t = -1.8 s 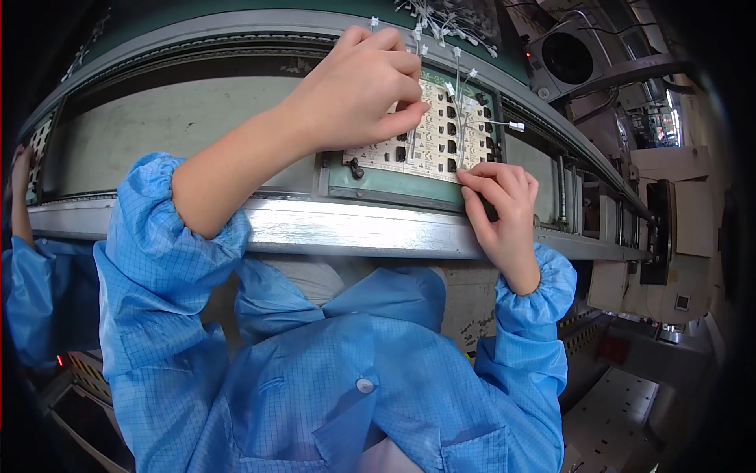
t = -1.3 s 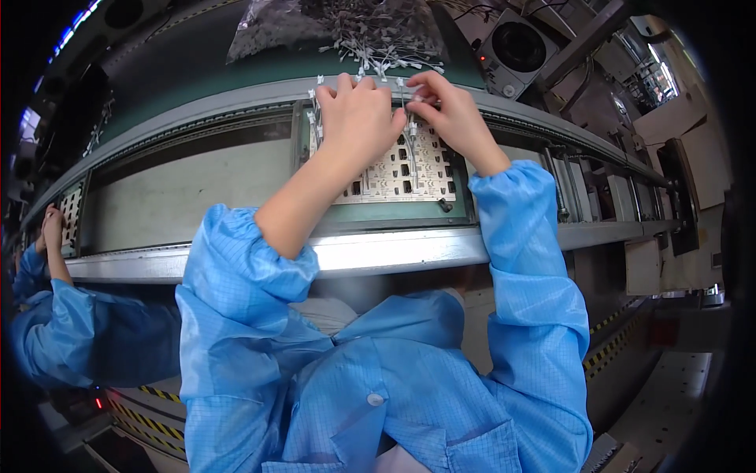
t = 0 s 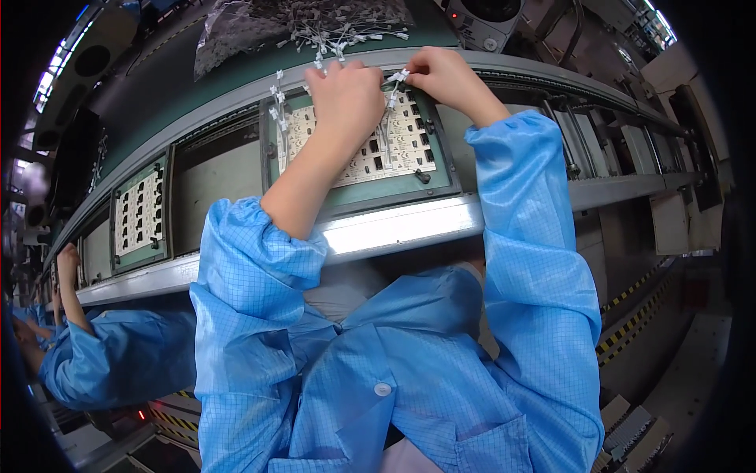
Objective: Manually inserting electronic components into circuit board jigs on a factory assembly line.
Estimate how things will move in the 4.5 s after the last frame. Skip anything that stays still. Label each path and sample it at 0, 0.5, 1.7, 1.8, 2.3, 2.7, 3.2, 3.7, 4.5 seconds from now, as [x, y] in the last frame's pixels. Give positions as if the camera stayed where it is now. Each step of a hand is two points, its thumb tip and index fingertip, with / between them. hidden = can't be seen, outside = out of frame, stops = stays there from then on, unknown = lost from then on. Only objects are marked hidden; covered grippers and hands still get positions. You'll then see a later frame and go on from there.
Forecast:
left hand: [371, 90]/[374, 84] [324, 78]/[326, 68] [356, 97]/[362, 85] [356, 97]/[358, 84] [347, 96]/[354, 87] [333, 93]/[347, 76] [340, 97]/[350, 84] [346, 106]/[352, 92] [322, 84]/[320, 76]
right hand: [407, 77]/[407, 72] [405, 65]/[390, 58] [386, 86]/[379, 81] [369, 88]/[360, 80] [350, 92]/[350, 73] [354, 90]/[344, 73] [368, 85]/[364, 70] [369, 85]/[366, 72] [368, 91]/[357, 83]

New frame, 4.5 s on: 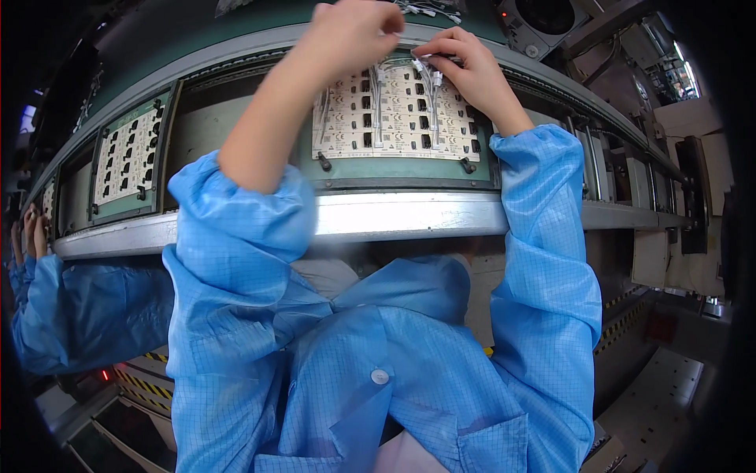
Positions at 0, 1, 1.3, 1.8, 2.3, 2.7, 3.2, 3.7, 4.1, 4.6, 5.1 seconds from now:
green jig with circuit board panel: [396, 118] [396, 118] [396, 118] [396, 118] [396, 118] [396, 118] [396, 118] [396, 118] [396, 118] [414, 103] [558, 124]
left hand: [390, 38]/[386, 30] [334, 33]/[339, 26] [335, 37]/[347, 35] [333, 43]/[345, 40] [352, 37]/[374, 27] [360, 42]/[362, 36] [349, 43]/[366, 43] [349, 34]/[367, 31] [308, 18]/[336, 11] [298, 1]/outside outside
right hand: [430, 60]/[419, 48] [462, 25]/[446, 16] [458, 19]/[442, 13] [497, 16]/[480, 9] [504, 26]/[488, 19] [485, 27]/[466, 20] [487, 25]/[469, 17] [490, 27]/[473, 20] [499, 23]/[480, 15] [300, 117]/[291, 72] [510, 122]/[495, 72]

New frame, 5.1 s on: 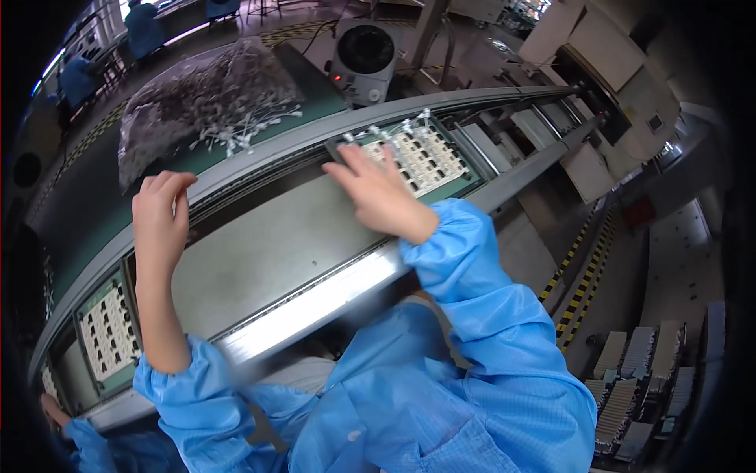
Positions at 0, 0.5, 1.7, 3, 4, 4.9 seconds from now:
green jig with circuit board panel: [408, 163] [518, 113] [566, 105] [566, 105] [566, 105] hidden
green jig with circuit board panel: [110, 333] [110, 333] [112, 321] [280, 235] stops
grey wire with white connector: hidden hidden hidden [266, 129] [276, 101] [237, 193]
grey wire with white connector: hidden hidden hidden [203, 141] [177, 108] [158, 211]
left hand: [181, 189]/[189, 181] [244, 171]/[251, 160] [95, 268]/[82, 266] [200, 173]/[206, 167] [168, 133]/[168, 119] [154, 230]/[164, 203]
right hand: [363, 195]/[330, 163] [504, 130]/[504, 105] [541, 109]/[543, 100] [255, 146]/[267, 139] [278, 88]/[279, 80] [228, 227]/[224, 222]

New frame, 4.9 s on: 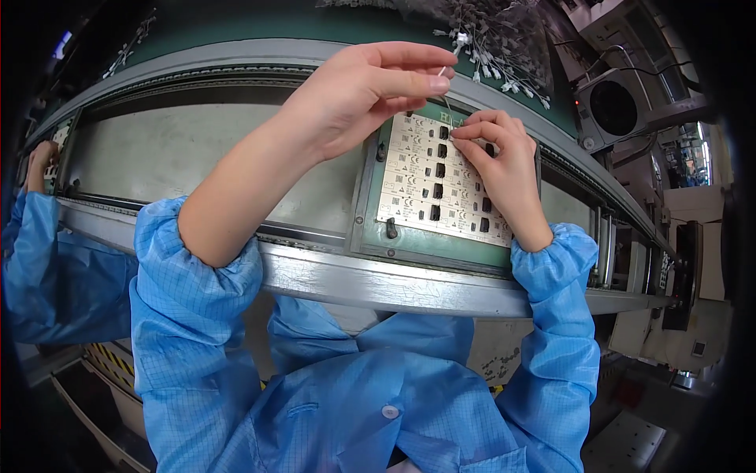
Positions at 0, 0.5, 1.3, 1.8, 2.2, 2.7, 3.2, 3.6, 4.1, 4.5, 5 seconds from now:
grey wire with white connector: [450, 60] [422, 39] [417, 72] [421, 77] [423, 73] [423, 77] [425, 78] [427, 81] [430, 94] stops
grey wire with white connector: hidden hidden [548, 65] [544, 71] [543, 82] [547, 103] [542, 117] [545, 108] [576, 112] [601, 112] [616, 124]
left hand: [438, 73]/[451, 60] [425, 69]/[417, 58] [419, 107]/[419, 104] [423, 115]/[422, 110] [429, 115]/[431, 109] [432, 118]/[431, 112] [435, 118]/[433, 113] [432, 120]/[437, 117] [473, 65]/[479, 67] [524, 63]/[537, 58] [526, 76]/[527, 75]
right hand: [461, 142]/[459, 133] [494, 127]/[482, 119] [564, 81]/[562, 74] [568, 95]/[573, 85] [571, 111]/[567, 106] [583, 115]/[578, 116] [583, 115]/[578, 119] [585, 113]/[581, 116] [607, 143]/[598, 126] [619, 147]/[615, 136] [633, 156]/[629, 146]

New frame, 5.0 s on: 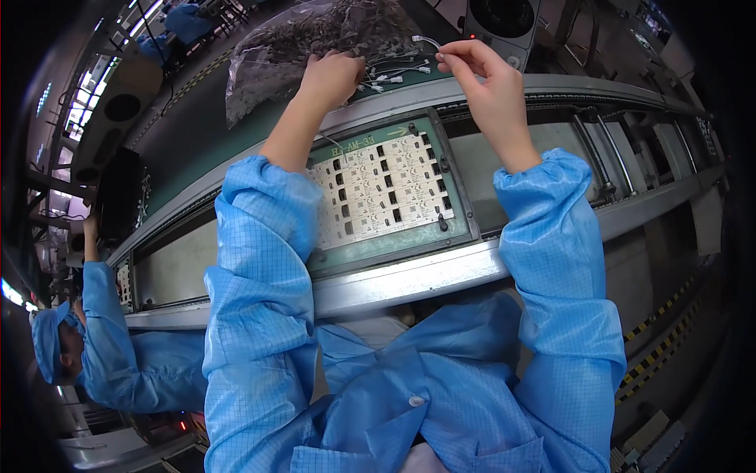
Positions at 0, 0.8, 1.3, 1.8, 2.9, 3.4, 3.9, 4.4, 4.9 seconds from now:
grey wire with white connector: [429, 41] [405, 71] [368, 125] [373, 128] [382, 113] stops
grey wire with white connector: hidden [288, 53] [230, 148] [249, 169] [268, 158] [290, 158] [233, 181] [234, 167] [273, 157]
grey wire with white connector: hidden hidden hidden hidden [335, 79] [349, 79] [333, 98] [316, 121] [307, 155]
left hand: [349, 81]/[352, 77] [283, 35]/[281, 33] [214, 151]/[235, 137] [237, 175]/[252, 160] [276, 182]/[266, 178] [285, 182]/[279, 178] [245, 157]/[241, 157] [246, 157]/[240, 155] [284, 181]/[279, 178]
right hand: [448, 56]/[441, 51] [427, 78]/[425, 73] [376, 151]/[376, 145] [371, 164]/[372, 158] [342, 78]/[336, 67] [358, 57]/[357, 51] [365, 69]/[365, 71] [323, 137]/[331, 126] [327, 172]/[330, 162]

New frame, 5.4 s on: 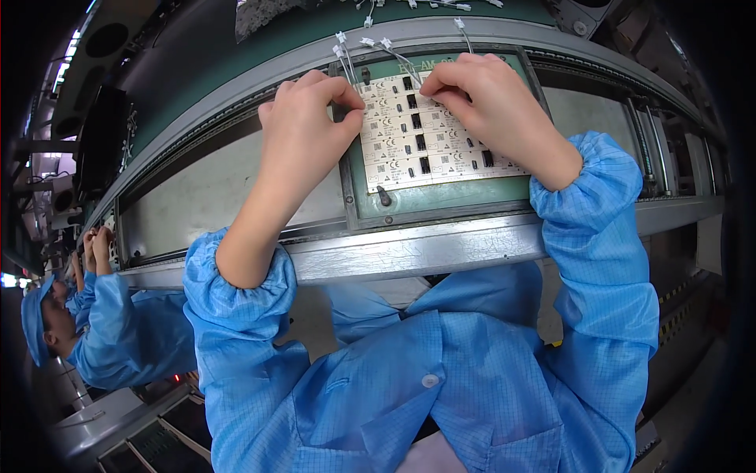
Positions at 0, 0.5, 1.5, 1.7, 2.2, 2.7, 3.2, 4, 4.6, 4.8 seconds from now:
grey wire with white connector: [347, 73] [349, 76] [354, 68] [354, 71] [379, 81] [365, 79] [352, 74] stops
grey wire with white connector: [405, 65] [407, 63] [421, 77] [418, 75] [453, 83] [434, 68] [428, 57] [408, 81] [384, 88] [388, 89]
grey wire with white connector: hidden hidden hidden hidden hidden hidden [371, 6] [344, 41] [314, 87] [313, 93]
left hand: [353, 114]/[352, 110] [353, 119]/[354, 113] [355, 116]/[362, 111] [363, 119]/[365, 115] [383, 121]/[381, 119] [362, 104]/[362, 95] outside outside [315, 147]/[316, 150] [311, 146]/[316, 144]
right hand: [438, 92]/[431, 84] [440, 82]/[434, 76] [441, 101]/[441, 93] [440, 101]/[437, 94] [473, 105]/[466, 101] [447, 98]/[448, 90] [442, 96]/[442, 91] [421, 115]/[422, 106] [406, 125]/[407, 114] [409, 124]/[409, 114]

